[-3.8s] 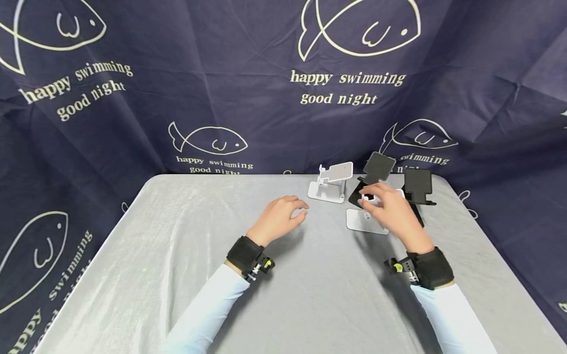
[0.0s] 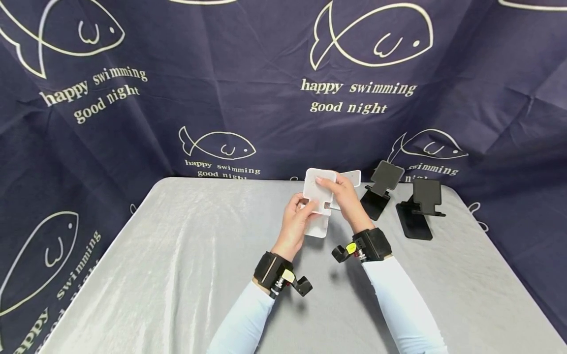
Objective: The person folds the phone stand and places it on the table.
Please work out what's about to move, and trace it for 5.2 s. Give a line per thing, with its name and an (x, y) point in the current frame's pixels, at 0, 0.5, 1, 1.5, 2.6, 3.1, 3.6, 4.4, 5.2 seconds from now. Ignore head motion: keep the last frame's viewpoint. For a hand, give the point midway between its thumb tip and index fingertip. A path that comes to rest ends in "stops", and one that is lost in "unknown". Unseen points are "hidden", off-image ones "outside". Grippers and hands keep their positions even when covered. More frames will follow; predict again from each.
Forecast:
white folding phone stand: (317, 200) (319, 196) (313, 199) (313, 200) (309, 203) (307, 205) stops
left hand: (311, 199) (268, 185) (306, 192) (304, 195) stops
right hand: (316, 179) (320, 170) (312, 173) (310, 176) (302, 191) (301, 188) (300, 182) (303, 179) (293, 174)

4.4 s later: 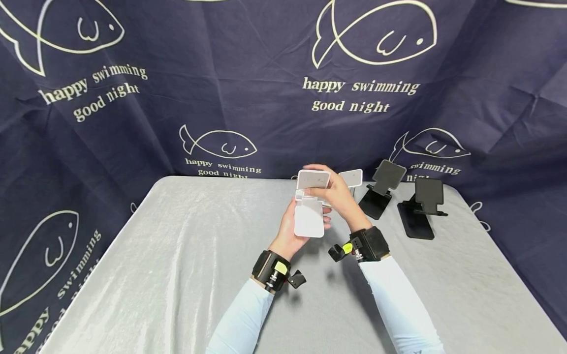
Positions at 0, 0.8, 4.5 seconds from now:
white folding phone stand: (310, 206) (310, 208) (297, 203)
left hand: (304, 197) (306, 198) (291, 195)
right hand: (305, 179) (295, 173) (281, 214)

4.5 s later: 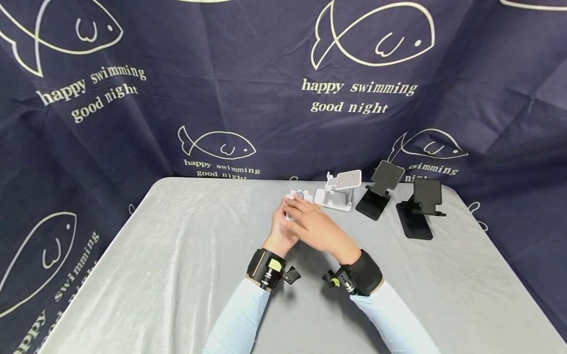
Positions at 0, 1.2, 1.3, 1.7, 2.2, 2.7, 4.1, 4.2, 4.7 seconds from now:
white folding phone stand: (296, 204) (306, 211) (307, 212) (309, 212) (311, 215) (311, 215) (380, 234) stops
left hand: (290, 196) (293, 200) (294, 200) (301, 206) (303, 211) (304, 212) (371, 238) (372, 238) (365, 238)
right hand: (280, 215) (312, 202) (312, 202) (315, 203) (315, 206) (316, 206) (384, 229) stops

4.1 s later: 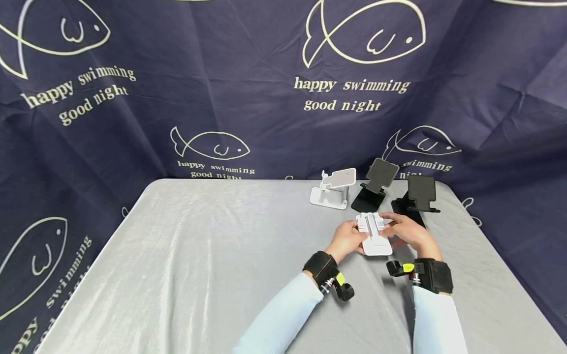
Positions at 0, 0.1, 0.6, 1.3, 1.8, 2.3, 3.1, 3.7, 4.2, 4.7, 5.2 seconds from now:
white folding phone stand: (374, 233) (374, 235) (371, 235) (364, 237) (364, 237) (356, 228) stops
white folding phone stand: (334, 188) (334, 188) (334, 188) (334, 188) (334, 188) (334, 188) (337, 187) (339, 185) (334, 186) (329, 191) (323, 208)
left hand: (366, 237) (367, 237) (360, 237) (353, 235) (353, 237) (332, 211) (318, 180) (324, 181) (324, 184) (325, 191) (331, 208)
right hand: (379, 227) (380, 228) (376, 229) (372, 231) (372, 231) (370, 215) (352, 169) (346, 174) (343, 175) (338, 171) (321, 181)

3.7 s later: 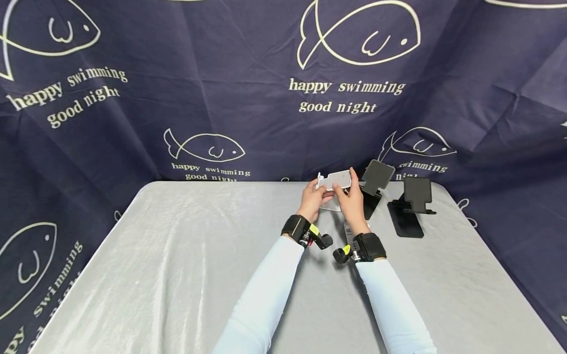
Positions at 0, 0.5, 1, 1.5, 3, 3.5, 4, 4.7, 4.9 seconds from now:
white folding phone stand: (334, 188) (330, 189) (325, 193) (319, 211) (316, 215) (310, 211) stops
left hand: (320, 183) (320, 186) (321, 193) (327, 211) (270, 186) (297, 198) (303, 204) stops
right hand: (342, 176) (339, 177) (334, 173) (317, 183) (312, 186) (308, 180) (308, 181) (306, 187) (298, 198)

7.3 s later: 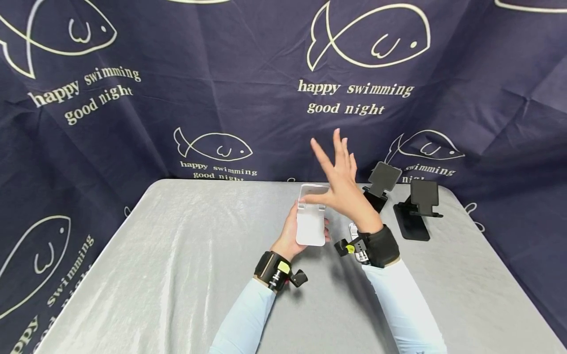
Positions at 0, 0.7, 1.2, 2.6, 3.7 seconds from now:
white folding phone stand: (311, 215) (309, 219) (304, 223) (300, 210) (305, 217)
left hand: (308, 205) (306, 204) (299, 203) stops
right hand: (304, 173) (297, 199) (295, 212) (288, 225) (308, 204)

